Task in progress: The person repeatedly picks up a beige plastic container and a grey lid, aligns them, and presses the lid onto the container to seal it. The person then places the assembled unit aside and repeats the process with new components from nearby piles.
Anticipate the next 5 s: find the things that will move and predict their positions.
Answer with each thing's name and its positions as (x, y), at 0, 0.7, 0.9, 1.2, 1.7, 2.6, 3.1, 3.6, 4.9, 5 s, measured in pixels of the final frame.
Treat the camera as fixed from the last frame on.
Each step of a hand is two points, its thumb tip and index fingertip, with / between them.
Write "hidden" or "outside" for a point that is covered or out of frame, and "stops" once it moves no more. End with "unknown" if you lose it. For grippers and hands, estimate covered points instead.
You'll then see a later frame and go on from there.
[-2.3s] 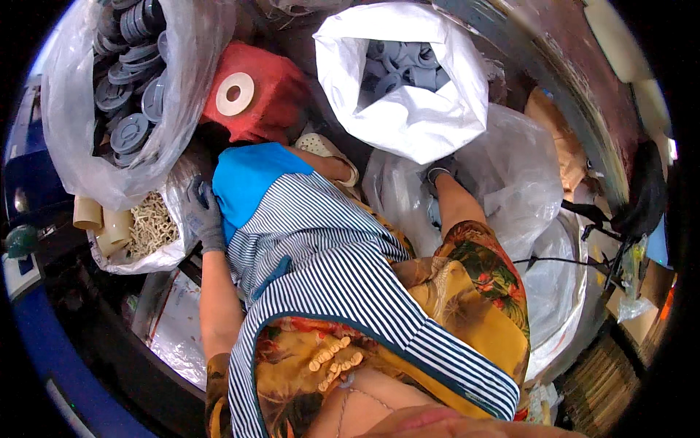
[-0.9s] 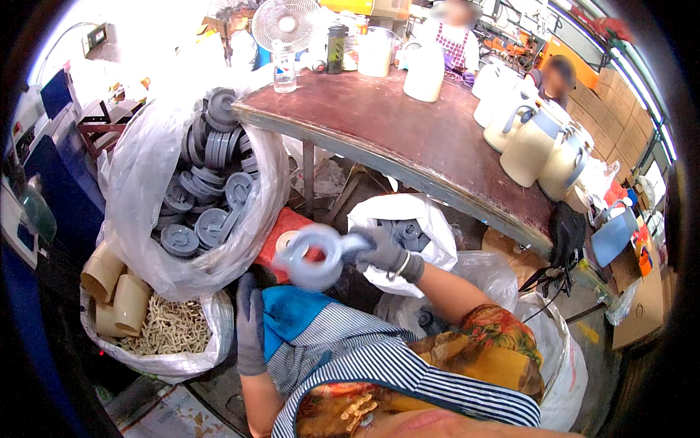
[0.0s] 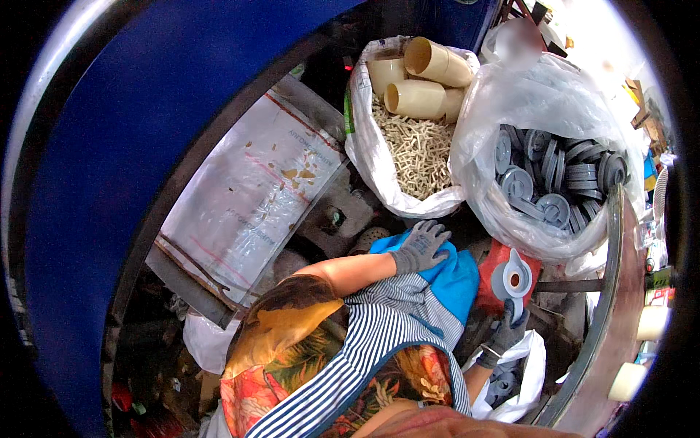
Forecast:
beige plastic jug body: hidden (309, 173) (299, 178) (307, 161) (440, 254) (437, 276) (443, 278) (417, 281) (435, 302) (436, 302)
grey spout top with handle: (513, 283) (507, 298) (507, 294) (539, 288) (539, 269) (532, 269) (532, 269) (527, 269) (484, 267) (485, 269)
left hand: (445, 257)/(448, 233) (315, 191)/(301, 159) (304, 197)/(284, 167) (300, 179)/(289, 143) (416, 282)/(444, 289) (436, 312)/(443, 298) (434, 207)/(445, 188) (439, 215)/(459, 237) (489, 258)/(480, 271) (491, 261)/(481, 273)
right hand: (509, 304)/(513, 309) (502, 324)/(513, 324) (506, 316)/(516, 318) (533, 304)/(538, 311) (492, 288)/(531, 267) (409, 310)/(468, 279) (426, 300)/(483, 276) (522, 281)/(544, 287) (503, 286)/(494, 285) (501, 287)/(493, 286)

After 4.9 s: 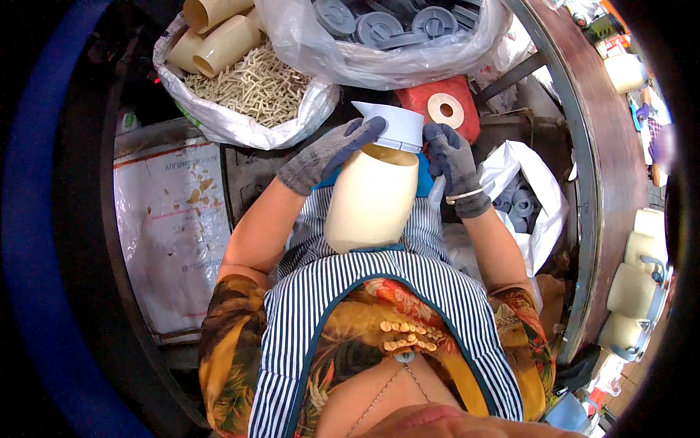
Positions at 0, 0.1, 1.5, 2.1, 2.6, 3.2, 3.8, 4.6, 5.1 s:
beige plastic jug body: (372, 200) (371, 200) (365, 199) (432, 124) (449, 121) (414, 104) (303, 131) (332, 173) (352, 196)
grey spout top with handle: (393, 127) (394, 128) (376, 137) (449, 71) (453, 84) (396, 74) (239, 162) (264, 203) (266, 206)
cream ring-shaped disc: (445, 111) (445, 111) (445, 111) (492, 159) (492, 50) (469, 104) (470, 110) (473, 122) (473, 122)
round grey lid: (402, 41) (402, 41) (402, 41) (402, 41) (402, 41) (402, 41) (431, 107) (414, 169) (433, 192)
left hand: (382, 118)/(394, 133) (384, 120)/(396, 133) (373, 144)/(371, 131) (450, 111)/(436, 51) (456, 115)/(452, 60) (385, 86)/(377, 62) (246, 159)/(234, 139) (286, 204)/(264, 169) (277, 180)/(274, 156)
right hand: (431, 128)/(423, 132) (430, 129)/(423, 134) (405, 140)/(405, 129) (496, 149)/(502, 140) (502, 70)/(504, 58) (459, 116)/(466, 99) (451, 98)/(455, 72) (416, 182)/(415, 151) (425, 207)/(432, 165)

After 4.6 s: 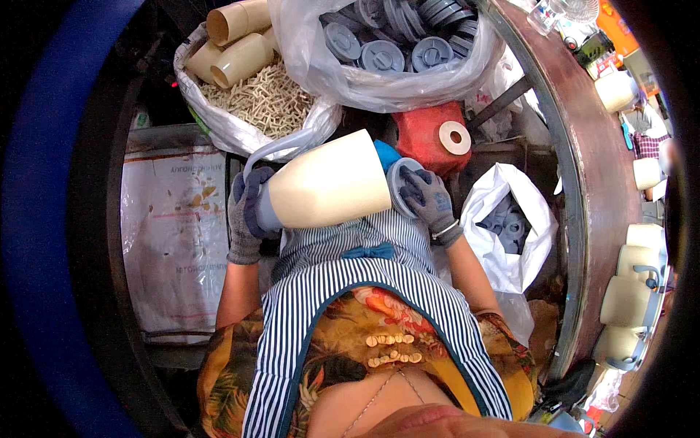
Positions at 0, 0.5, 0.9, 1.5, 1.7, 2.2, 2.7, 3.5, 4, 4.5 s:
beige plastic jug body: (328, 183) (344, 201) (352, 205) (352, 206) (353, 207) (338, 167) (346, 167) (353, 152) (349, 214) (351, 209)
grey spout top with handle: (264, 204) (265, 203) (265, 196) (277, 201) (280, 198) (261, 189) (269, 192) (276, 191) (284, 204) (271, 193)
round grey lid: (406, 187) (420, 200) (429, 210) (430, 208) (428, 211) (406, 157) (416, 153) (411, 129) (407, 230) (426, 216)
left hand: (284, 209)/(267, 173) (278, 181)/(277, 159) (277, 169)/(276, 145) (290, 158)/(301, 165) (302, 160)/(315, 157) (262, 139)/(287, 143) (287, 132)/(322, 130) (293, 128)/(321, 115) (316, 155)/(350, 150) (301, 149)/(308, 147)
right hand: (407, 200)/(408, 170) (411, 212)/(417, 173) (406, 228)/(418, 192) (415, 223)/(428, 178) (415, 227)/(428, 177) (504, 163)/(497, 130) (524, 175)/(481, 111) (510, 152)/(486, 118) (417, 256)/(415, 155) (423, 248)/(416, 196)

